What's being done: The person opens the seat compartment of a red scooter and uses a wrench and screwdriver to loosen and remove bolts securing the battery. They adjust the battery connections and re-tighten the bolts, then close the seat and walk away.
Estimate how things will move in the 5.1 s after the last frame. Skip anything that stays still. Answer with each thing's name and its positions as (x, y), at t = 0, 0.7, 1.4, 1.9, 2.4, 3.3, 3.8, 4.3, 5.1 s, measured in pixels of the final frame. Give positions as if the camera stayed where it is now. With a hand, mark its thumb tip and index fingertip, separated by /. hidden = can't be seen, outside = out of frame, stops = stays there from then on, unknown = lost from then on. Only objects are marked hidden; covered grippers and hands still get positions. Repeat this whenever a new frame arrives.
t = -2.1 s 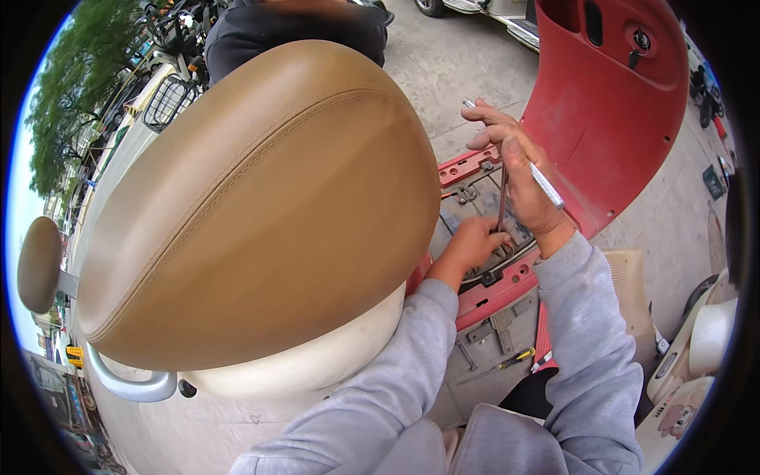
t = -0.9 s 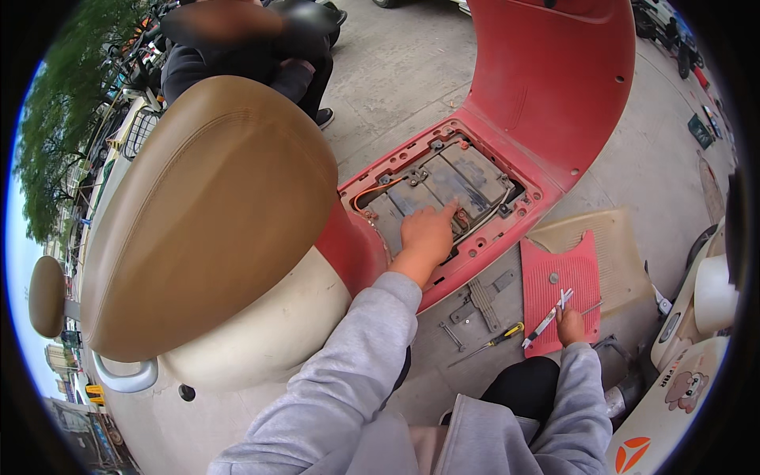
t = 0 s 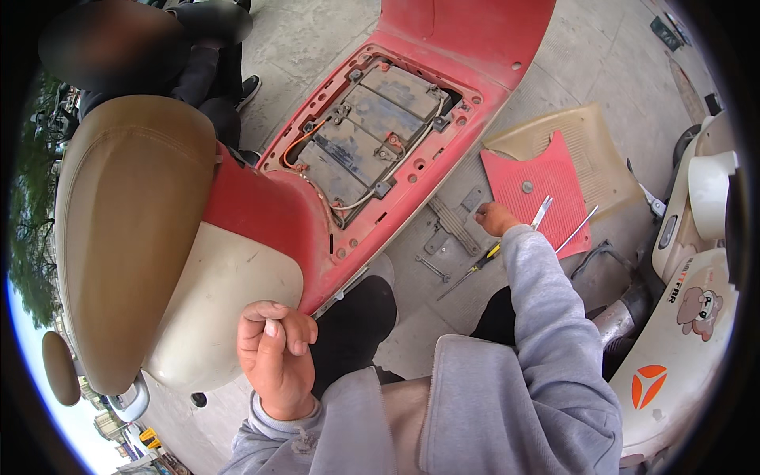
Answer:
yellow and black screwdriver: (477, 266) (482, 262) (509, 198) (261, 82) (244, 104) (217, 128) (216, 127) (166, 152) (219, 117)
left hand: (263, 326)/(269, 309) (211, 354)/(211, 346) (265, 310)/(273, 298) (379, 166)/(373, 151) (385, 151)/(384, 146) (386, 150)/(383, 146) (387, 150)/(385, 147) (391, 152)/(395, 143) (386, 155)/(391, 144)
right hand: (475, 218)/(480, 217) (460, 266)/(471, 266) (506, 201)/(531, 189) (368, 79)/(391, 42) (355, 88)/(367, 47) (341, 86)/(359, 63) (339, 90)/(342, 66) (307, 97)/(312, 69) (341, 85)/(346, 61)

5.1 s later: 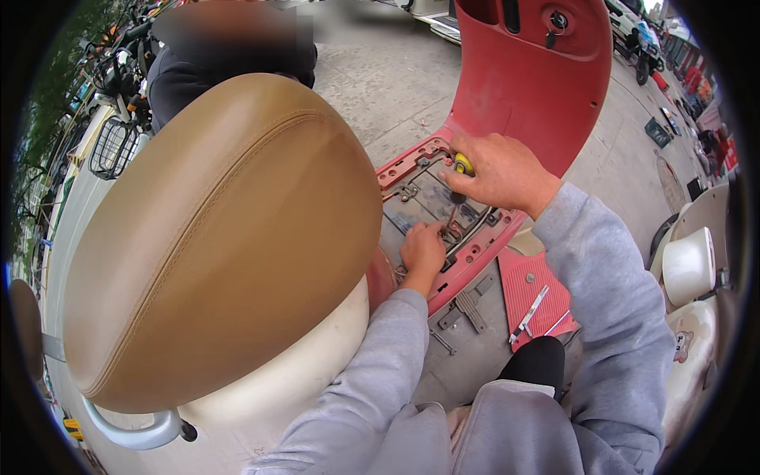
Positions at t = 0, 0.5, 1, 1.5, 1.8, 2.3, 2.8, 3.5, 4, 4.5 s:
yellow and black screwdriver: (461, 178) (462, 178) (458, 178) (460, 180) (459, 180) (461, 181) (455, 185) (460, 180) (472, 172) (488, 165)
left hand: (437, 236)/(441, 228) (439, 236)/(442, 228) (440, 235)/(444, 228) (440, 234)/(442, 227) (439, 234)/(434, 227) (438, 231)/(433, 230) (436, 230)/(430, 228) (436, 227)/(430, 227) (437, 223)/(432, 221) (433, 220)/(430, 220)
right hand: (462, 176)/(465, 158) (464, 177)/(460, 156) (454, 175)/(454, 155) (467, 179)/(465, 161) (460, 179)/(460, 159) (462, 184)/(461, 161) (445, 182)/(452, 158) (450, 176)/(462, 159) (471, 169)/(477, 147) (490, 158)/(496, 138)

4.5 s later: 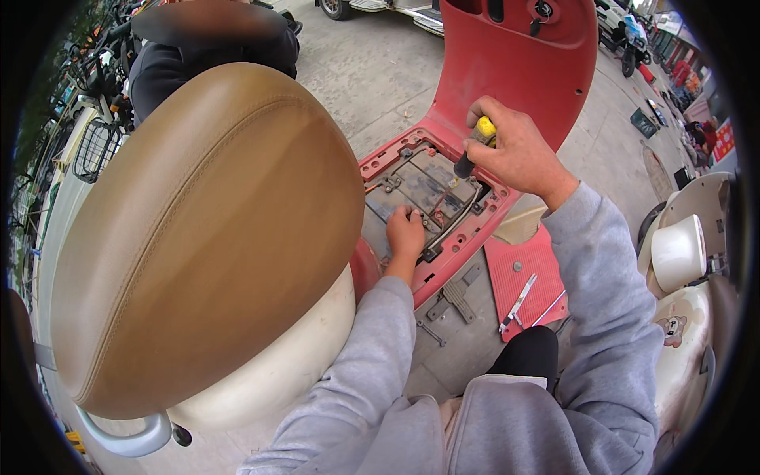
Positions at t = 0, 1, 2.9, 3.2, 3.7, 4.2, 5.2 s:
yellow and black screwdriver: (471, 152) (462, 163) (451, 169) (449, 172) (452, 171) (450, 163) (456, 159)
left hand: (417, 211)/(414, 211) (425, 224)/(428, 219) (437, 214)/(438, 212) (436, 212)/(437, 213) (435, 211)/(436, 212) stops
right hand: (474, 145)/(480, 125) (451, 151)/(481, 146) (448, 166)/(456, 146) (446, 167)/(454, 146) (449, 165)/(456, 145) (442, 154)/(449, 133) (452, 151)/(460, 134)

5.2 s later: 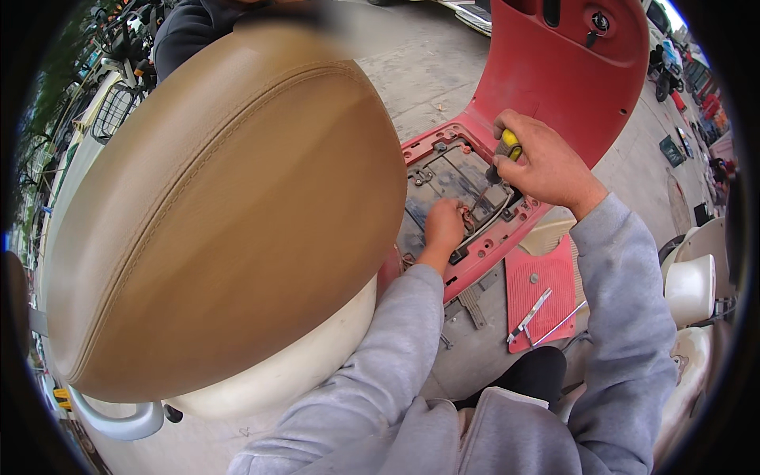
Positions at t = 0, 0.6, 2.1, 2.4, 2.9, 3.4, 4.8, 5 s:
yellow and black screwdriver: (500, 162) (499, 168) (609, 261) (560, 229) (606, 280) (561, 311) (554, 277) (550, 247)
short battery jumper wire: (467, 220) (468, 219) hidden (457, 341) (453, 336) (448, 331) stops
left hand: (459, 209)/(461, 208) (460, 208)/(462, 209) (505, 301)/(502, 303) (459, 335)/(458, 334) (471, 318)/(472, 313) (478, 220)/(487, 213) (532, 399)/(538, 376) (486, 364)/(491, 351)
right hand: (497, 153)/(506, 136) (492, 157)/(507, 138) (639, 238)/(643, 242) (584, 228)/(593, 224) (647, 293)/(637, 288) (580, 321)/(566, 323) (595, 274)/(581, 276) (614, 211)/(599, 215)

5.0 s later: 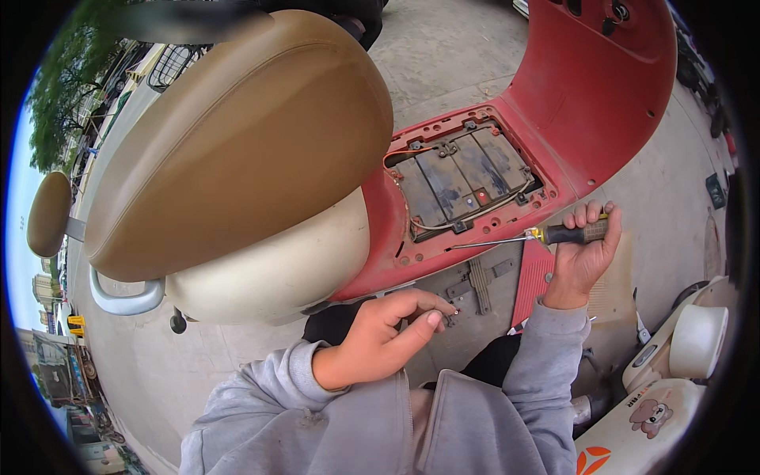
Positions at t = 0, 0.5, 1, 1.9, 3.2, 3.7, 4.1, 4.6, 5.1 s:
yellow and black screwdriver: (549, 234) (409, 191) (393, 173) (375, 177) (362, 157) (386, 171) (377, 170) (480, 329) (464, 340)
left hand: (442, 319)/(453, 311) (350, 310)/(369, 300) (352, 307)/(371, 300) (328, 308)/(347, 302) (339, 306)/(356, 295) (349, 308)/(366, 299) (336, 308)/(353, 304) (347, 309)/(362, 305) (365, 310)/(379, 308)
right hand: (622, 212)/(605, 212) (441, 201)/(441, 200) (483, 165)/(471, 179) (463, 166)/(451, 183) (417, 125)/(407, 149) (418, 129)/(408, 154) (431, 127)/(417, 152) (494, 303)/(503, 308) (493, 329)/(503, 336)

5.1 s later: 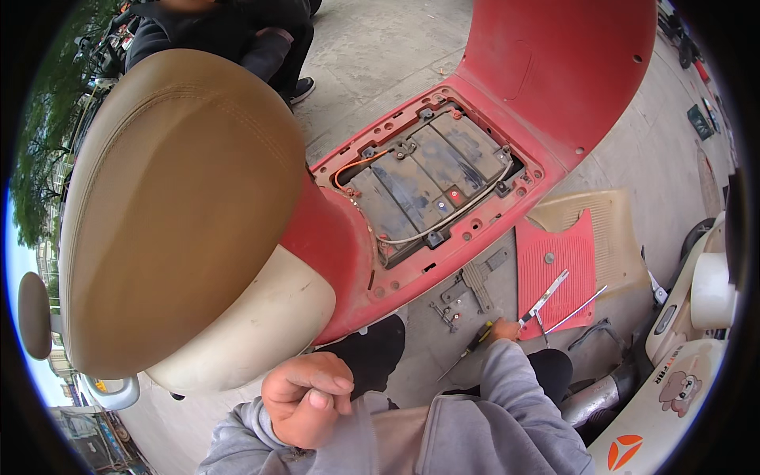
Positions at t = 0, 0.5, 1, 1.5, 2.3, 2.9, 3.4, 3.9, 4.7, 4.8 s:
metal T-handle socket wrench: (570, 315) (570, 315) (570, 315) (575, 306) (685, 269) (393, 68) (391, 67) (370, 69) (436, 42) (432, 45)
left hand: (321, 391)/(337, 385) (309, 392)/(326, 384) (269, 387)/(290, 373) (299, 382)/(309, 372) (473, 254)/(461, 225) (399, 172)/(380, 148) (407, 165)/(388, 141) (408, 163)/(400, 141) (419, 163)/(413, 146) (418, 163)/(412, 149)
right hand: (501, 320)/(513, 325) (483, 318)/(499, 323) (518, 314)/(534, 320) (534, 331)/(545, 334) (680, 248)/(681, 254) (361, 67)/(391, 63) (367, 66)/(391, 63) (343, 57)/(356, 57) (387, 30)/(425, 28) (380, 30)/(421, 29)

